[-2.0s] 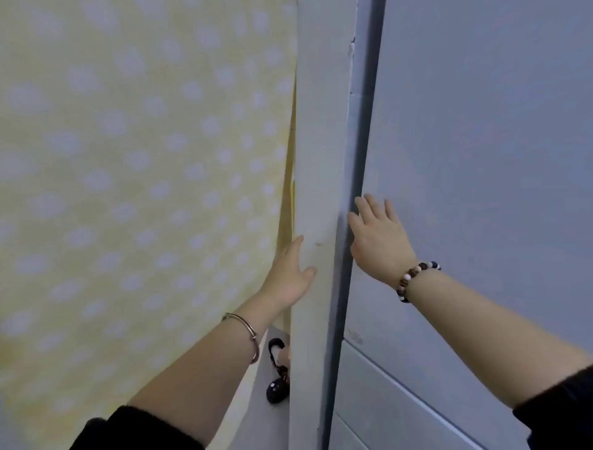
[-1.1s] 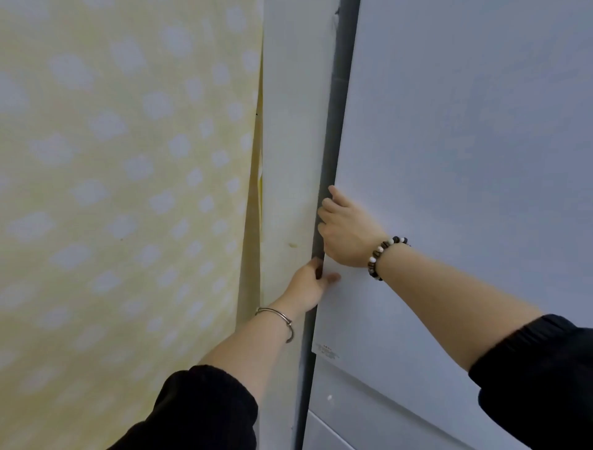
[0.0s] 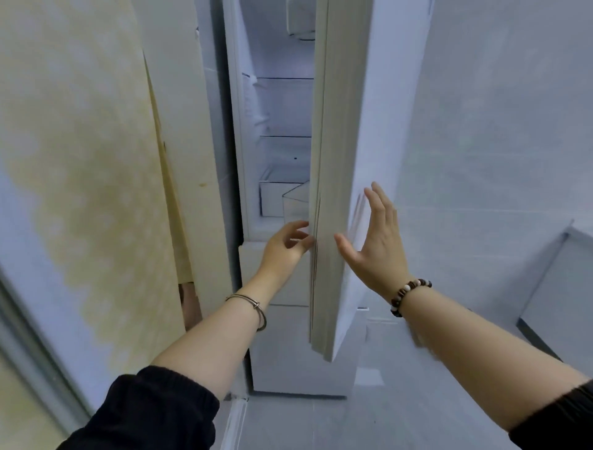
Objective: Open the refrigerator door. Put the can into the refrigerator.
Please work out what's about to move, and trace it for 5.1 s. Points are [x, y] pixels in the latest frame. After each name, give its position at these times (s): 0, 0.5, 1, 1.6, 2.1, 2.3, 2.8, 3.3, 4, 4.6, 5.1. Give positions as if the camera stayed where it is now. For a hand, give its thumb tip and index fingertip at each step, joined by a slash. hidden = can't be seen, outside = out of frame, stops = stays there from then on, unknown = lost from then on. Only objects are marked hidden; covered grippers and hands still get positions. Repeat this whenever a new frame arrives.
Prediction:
white refrigerator door: [361, 148] [516, 151] [564, 136] [524, 128] [496, 128] [481, 122] [484, 152] stops
left hand: [313, 237]/[312, 226] [424, 234]/[426, 207] [496, 246]/[502, 213] [487, 210]/[486, 206] [492, 207]/[490, 207] [501, 210]/[500, 211] outside unknown
right hand: [336, 231]/[365, 187] [536, 236]/[562, 208] [572, 257]/[558, 216] [527, 236]/[548, 232] [521, 224]/[545, 229] [538, 226]/[560, 228] outside unknown

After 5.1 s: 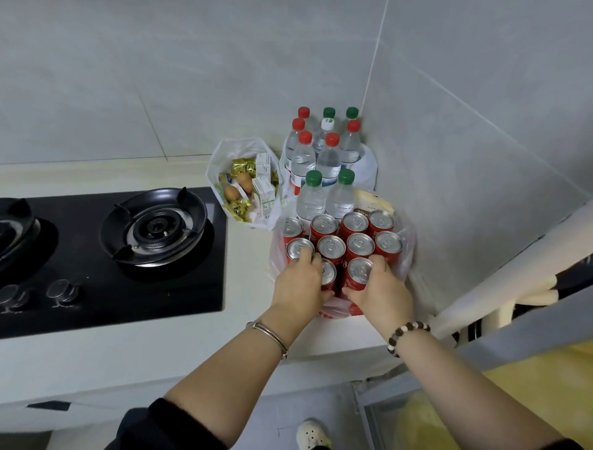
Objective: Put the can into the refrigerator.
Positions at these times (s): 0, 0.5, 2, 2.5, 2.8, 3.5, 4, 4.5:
red cola can: [326, 277] [326, 281] outside hidden hidden hidden hidden hidden
red cola can: [358, 276] [355, 276] outside hidden hidden hidden hidden hidden
left hand: [332, 287]/[320, 257] [329, 294]/[318, 264] outside unknown
right hand: [341, 286]/[368, 265] [342, 282]/[369, 270] outside unknown

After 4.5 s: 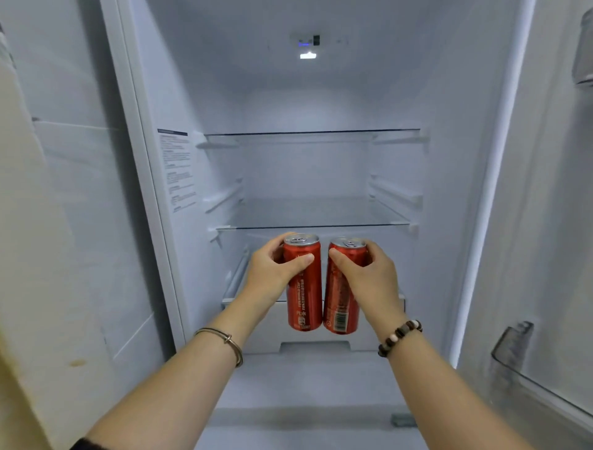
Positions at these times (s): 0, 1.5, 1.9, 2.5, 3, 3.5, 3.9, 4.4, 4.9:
red cola can: [303, 283] [290, 254] [276, 246] [258, 229] [257, 225] [257, 227] [257, 228] [256, 226] [252, 233]
red cola can: [344, 286] [323, 259] [310, 250] [293, 236] [283, 231] [278, 230] stops
left hand: [311, 257]/[304, 235] [301, 269]/[292, 249] [288, 257]/[278, 243] [265, 241]/[263, 235] [264, 237]/[254, 233] [262, 242]/[254, 234] [261, 241]/[251, 234] [260, 245]/[257, 239] [304, 270]/[294, 251]
right hand: [331, 249]/[342, 241] [316, 266]/[325, 250] [305, 258]/[318, 245] [288, 243]/[296, 237] [279, 241]/[288, 231] [273, 240]/[283, 236] [275, 242]/[282, 237] [282, 237]/[289, 237] [331, 260]/[341, 254]

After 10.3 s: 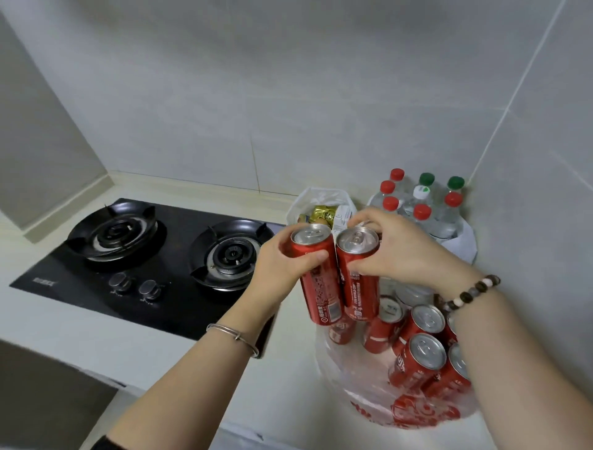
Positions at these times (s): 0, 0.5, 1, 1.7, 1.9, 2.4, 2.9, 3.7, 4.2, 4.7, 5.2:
red cola can: [318, 275] [156, 301] hidden hidden hidden hidden hidden hidden hidden hidden hidden
red cola can: [359, 274] [198, 278] hidden hidden hidden hidden hidden hidden hidden hidden hidden
left hand: [330, 257]/[319, 230] [159, 269]/[141, 234] unknown
right hand: [346, 268]/[343, 227] [182, 265]/[178, 226] unknown

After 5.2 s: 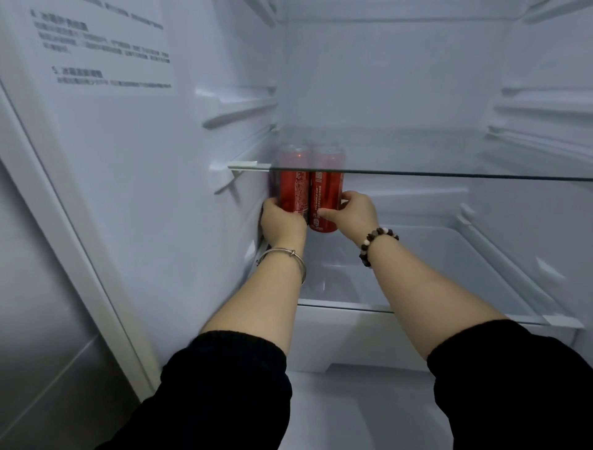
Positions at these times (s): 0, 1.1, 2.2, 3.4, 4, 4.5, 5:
left hand: [296, 210]/[285, 199] [297, 217]/[280, 196] [310, 227]/[310, 209] unknown
right hand: [317, 210]/[330, 199] [312, 209]/[330, 200] [353, 217]/[362, 207] unknown

